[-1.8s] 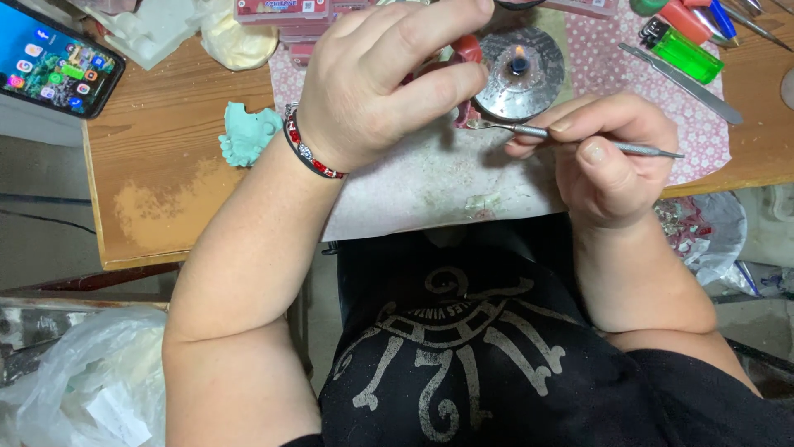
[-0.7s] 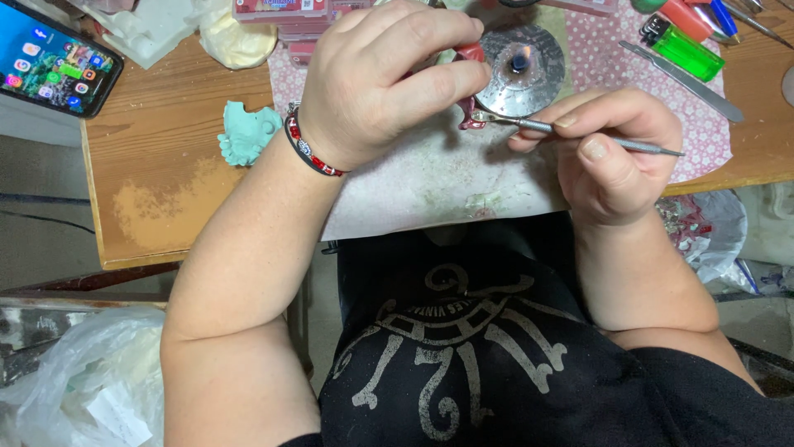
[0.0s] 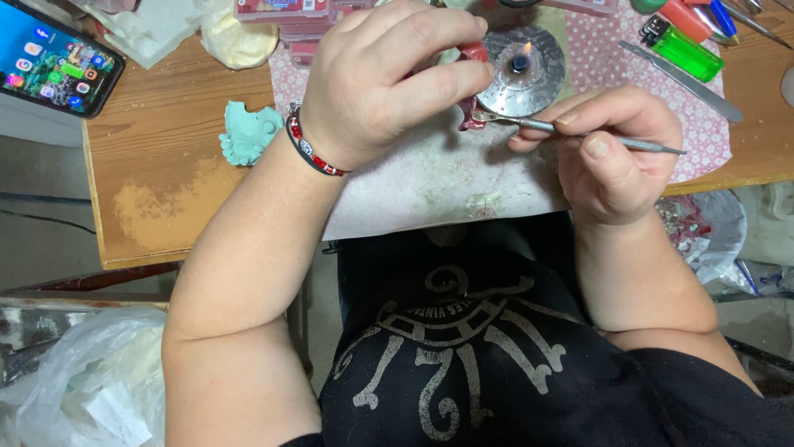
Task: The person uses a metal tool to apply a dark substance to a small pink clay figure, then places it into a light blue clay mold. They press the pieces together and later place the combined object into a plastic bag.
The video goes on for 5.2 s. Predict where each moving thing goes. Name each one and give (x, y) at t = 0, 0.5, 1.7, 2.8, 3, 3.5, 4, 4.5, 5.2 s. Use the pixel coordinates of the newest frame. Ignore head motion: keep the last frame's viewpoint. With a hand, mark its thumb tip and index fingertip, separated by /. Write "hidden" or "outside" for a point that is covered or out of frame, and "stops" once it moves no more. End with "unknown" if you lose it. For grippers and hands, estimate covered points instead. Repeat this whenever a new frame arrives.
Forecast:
metal wax sculpting tool: (581, 134) (573, 139) (571, 138) (648, 23) (634, 21) (659, 40) (619, 93) (577, 105) (612, 74)
small pink and red wax piece: (471, 87) (471, 87) (469, 88) (458, 79) (455, 76) (453, 73) (453, 81) (458, 100) (457, 95)
left hand: (473, 58)/(484, 68) (471, 59)/(484, 65) (475, 63)/(479, 67) (460, 38)/(471, 45) (455, 40)/(465, 41) (442, 28)/(460, 43) (459, 53)/(464, 42) (451, 96)/(470, 69) (467, 86)/(472, 64)
right hand: (588, 141)/(567, 123) (581, 148)/(560, 133) (577, 148)/(558, 129) (642, 14)/outside (620, 17)/(607, 4) (657, 39)/(645, 18) (630, 88)/(606, 77) (579, 104)/(557, 87) (614, 61)/(596, 59)

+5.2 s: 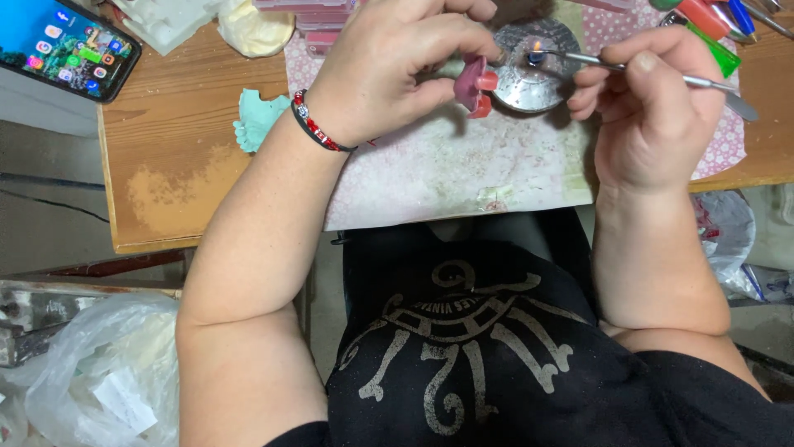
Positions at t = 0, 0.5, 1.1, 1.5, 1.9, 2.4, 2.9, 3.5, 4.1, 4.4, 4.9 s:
metal wax sculpting tool: (630, 68) (632, 65) (635, 65) (636, 65) (637, 66) (639, 66) (666, 10) (660, 7) (648, 1) stops
small pink and red wax piece: (475, 86) (466, 74) stops
left hand: (485, 77)/(491, 55) (486, 63)/(482, 43) stops
right hand: (633, 55)/(615, 53) (627, 63)/(617, 52) (630, 64)/(619, 54) (632, 66)/(620, 54) (634, 65)/(620, 54) (635, 65)/(621, 53) (668, 0)/(664, 7) (668, 12)/outside (670, 2)/outside (662, 5)/outside outside

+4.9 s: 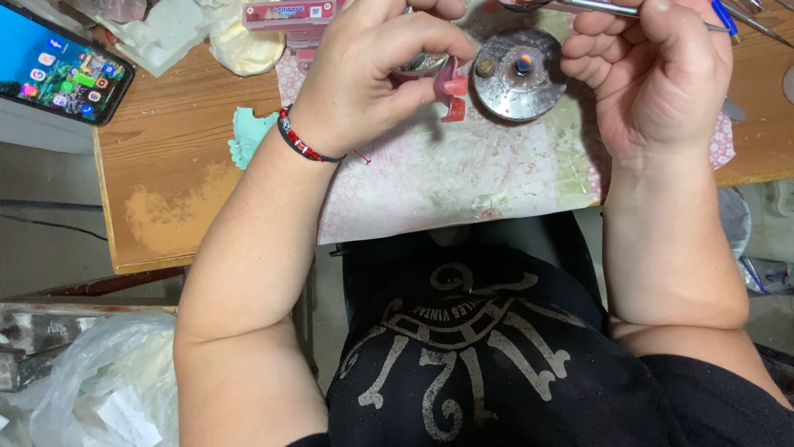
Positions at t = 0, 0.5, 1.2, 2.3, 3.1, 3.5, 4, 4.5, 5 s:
metal wax sculpting tool: (625, 11) (610, 86) (573, 113) (572, 106) (573, 105) (568, 109) (572, 111) (576, 106) (568, 116)
left hand: (471, 74)/(468, 55) (452, 65)/(461, 47) (471, 76)/(466, 53) (474, 86)/(471, 64) stops
right hand: (644, 8)/(606, 8) (623, 74)/(601, 74) (584, 113)/(565, 102) (578, 101)/(562, 97) (583, 97)/(565, 93) (580, 102)/(558, 98) (584, 103)/(563, 98) (596, 101)/(575, 96) (585, 111)/(563, 103)

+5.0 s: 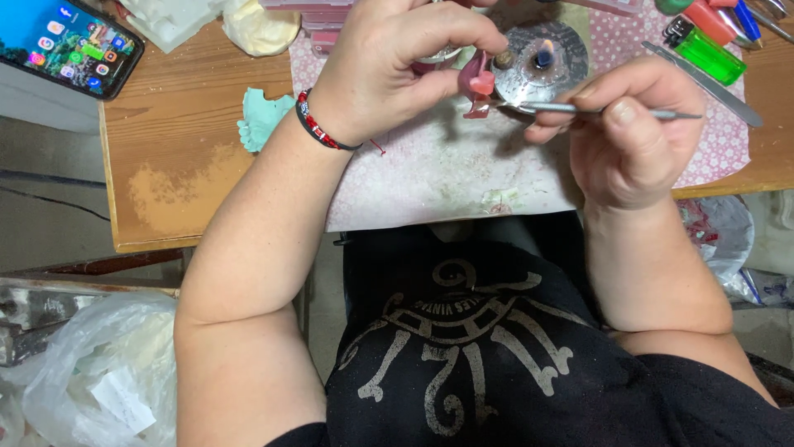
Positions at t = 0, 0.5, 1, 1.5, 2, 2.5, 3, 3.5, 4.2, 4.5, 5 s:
metal wax sculpting tool: (592, 110) (589, 113) (589, 112) (592, 110) (597, 99) (689, 10) (680, 20) (592, 109) (590, 101) (674, 38) (678, 19)
left hand: (498, 73)/(497, 49) (501, 75)/(496, 50) (501, 76)/(497, 50) (499, 78)/(498, 50) (500, 76)/(498, 51) (490, 62)/(493, 42) stops
right hand: (611, 106)/(588, 97) (604, 109)/(585, 99) (608, 109)/(585, 100) (612, 107)/(588, 99) (613, 93)/(588, 87) outside/(655, 6) (679, 9)/(664, 9) (612, 107)/(584, 97) (607, 96)/(579, 87) (692, 20)/(661, 18) (674, 17)/(654, 11)

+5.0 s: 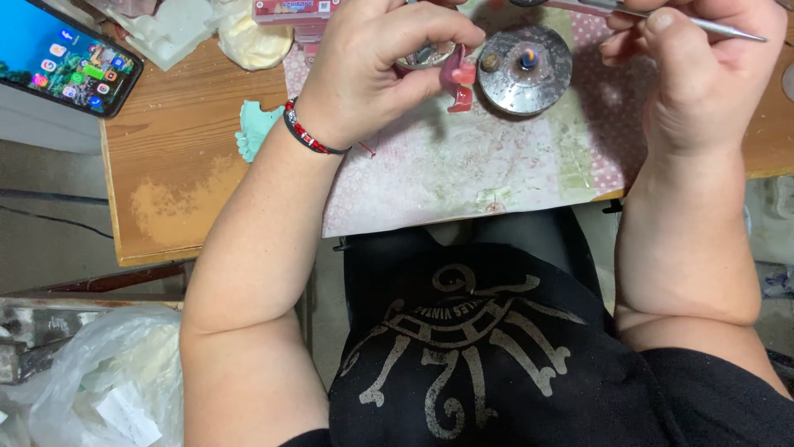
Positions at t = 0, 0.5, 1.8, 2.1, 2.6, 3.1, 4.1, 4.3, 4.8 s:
metal wax sculpting tool: (655, 16) (579, 108) (572, 100) (619, 68) (678, 8) (657, 49) (627, 80) (610, 79) (610, 79)
small pink and red wax piece: (459, 77) (458, 76) (458, 78) (458, 75) (458, 72) (431, 41) (423, 54) (427, 54) (445, 97)
left hand: (475, 66)/(472, 42) (476, 64)/(473, 40) (475, 67)/(474, 43) (476, 63)/(473, 38) (473, 56)/(471, 32) (454, 66)/outside (446, 94)/(437, 20) (450, 96)/(438, 19) (458, 126)/(474, 69)
right hand: (651, 14)/(632, 9) (599, 102)/(573, 97) (589, 99)/(567, 90) (627, 57)/(595, 53) (670, 9)/(658, 18) (642, 119)/(650, 21) (610, 75)/(625, 66) (592, 82)/(600, 83) (477, 120)/(526, 52)

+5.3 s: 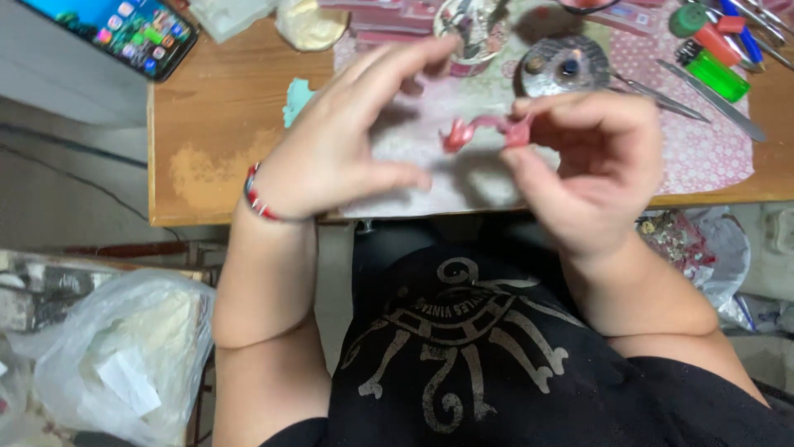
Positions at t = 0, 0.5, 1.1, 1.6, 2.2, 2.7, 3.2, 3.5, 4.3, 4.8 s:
small pink and red wax piece: (486, 128) (312, 181) (268, 106) (271, 90) (232, 133) (221, 140) stops
light blue dental mold: (298, 102) (298, 102) (298, 102) (298, 102) (302, 107) (296, 146) (329, 131) (339, 130) (321, 125) (345, 129)
left hand: (436, 186)/(449, 46) (299, 180)/(318, 175) (259, 111)/(263, 92) (255, 98)/(264, 116) (220, 129)/(222, 124) (332, 179)/(278, 102) (371, 162)/(308, 81) (381, 161)/(326, 79) (362, 159)/(264, 77) (382, 167)/(304, 79)
right hand: (511, 146)/(564, 119) (392, 192)/(397, 157) (357, 157)/(343, 66) (354, 163)/(340, 71) (315, 143)/(311, 115) (317, 172)/(318, 152) (350, 148)/(350, 133) (362, 137)/(358, 127) (383, 95)/(395, 123) (379, 115)/(407, 135)

